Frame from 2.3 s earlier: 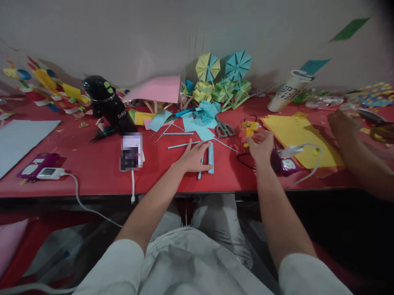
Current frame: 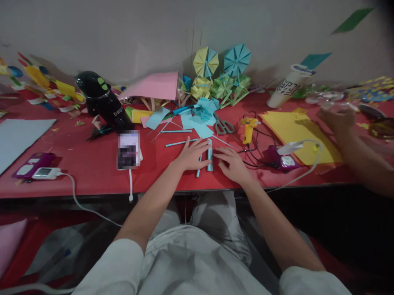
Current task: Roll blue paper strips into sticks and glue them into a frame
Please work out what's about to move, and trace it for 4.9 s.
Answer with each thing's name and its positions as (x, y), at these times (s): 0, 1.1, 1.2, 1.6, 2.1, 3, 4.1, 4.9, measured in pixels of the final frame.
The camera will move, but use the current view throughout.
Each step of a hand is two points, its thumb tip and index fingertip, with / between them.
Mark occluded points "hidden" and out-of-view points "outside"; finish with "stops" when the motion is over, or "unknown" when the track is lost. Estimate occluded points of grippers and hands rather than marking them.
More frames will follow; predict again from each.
right hand: (220, 161)/(211, 156) (223, 152)/(215, 146) (220, 146)/(214, 140) (216, 140)/(210, 139) (216, 140)/(210, 139) (214, 140)/(209, 139) stops

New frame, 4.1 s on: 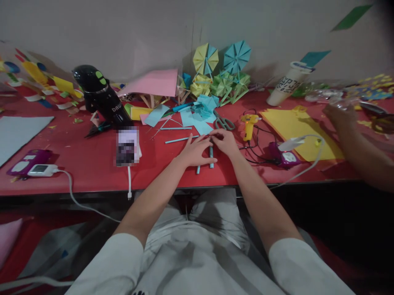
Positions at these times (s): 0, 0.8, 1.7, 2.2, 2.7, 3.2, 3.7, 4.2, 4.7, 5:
left hand: (217, 161)/(214, 146) (216, 162)/(215, 145) (216, 162)/(214, 144) (216, 162)/(214, 143) (216, 160)/(214, 143) (211, 154)/(213, 143) (212, 154)/(212, 147) (198, 129)/(196, 144) (198, 132)/(198, 144) (199, 132)/(199, 145)

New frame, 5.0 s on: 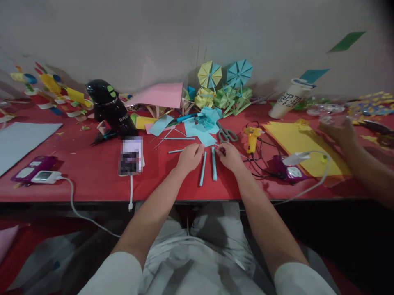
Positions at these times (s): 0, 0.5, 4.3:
left hand: (204, 144)/(203, 156) (203, 145)/(202, 156) (195, 140)/(194, 147)
right hand: (217, 150)/(217, 152) (217, 150)/(216, 152) (176, 100)/(176, 103)

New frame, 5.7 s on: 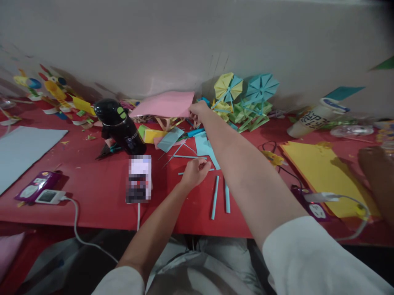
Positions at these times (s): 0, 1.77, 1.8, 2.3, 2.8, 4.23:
pink paper sheet: (167, 105) hidden hidden (169, 103) (170, 100) (218, 173)
left hand: (209, 163)/(207, 170) (197, 144)/(196, 146) (195, 140)/(194, 140) (187, 109)/(192, 108) (185, 110)/(184, 107) unknown

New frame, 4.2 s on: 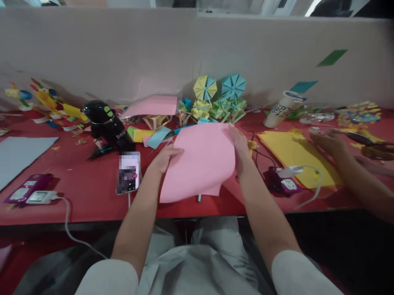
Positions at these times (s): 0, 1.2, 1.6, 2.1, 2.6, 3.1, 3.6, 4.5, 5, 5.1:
pink paper sheet: (200, 161) (186, 162) (187, 163) (194, 172) (193, 181) (197, 191) (199, 194) (199, 194) (202, 195) (205, 195)
right hand: (225, 126)/(221, 127) (197, 163)/(190, 157) (195, 151)/(196, 142) (190, 165)/(190, 157) (192, 155)/(194, 148) (194, 155)/(198, 149) (194, 155)/(197, 149) (195, 154)/(198, 149) (197, 152)/(200, 149) (198, 152)/(200, 149)

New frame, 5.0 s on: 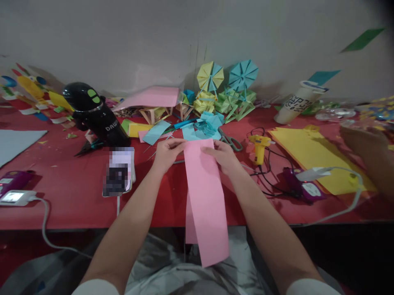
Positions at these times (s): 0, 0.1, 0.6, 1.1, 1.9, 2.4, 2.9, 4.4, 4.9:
pink paper sheet: (206, 199) (209, 200) (213, 203) (212, 202) stops

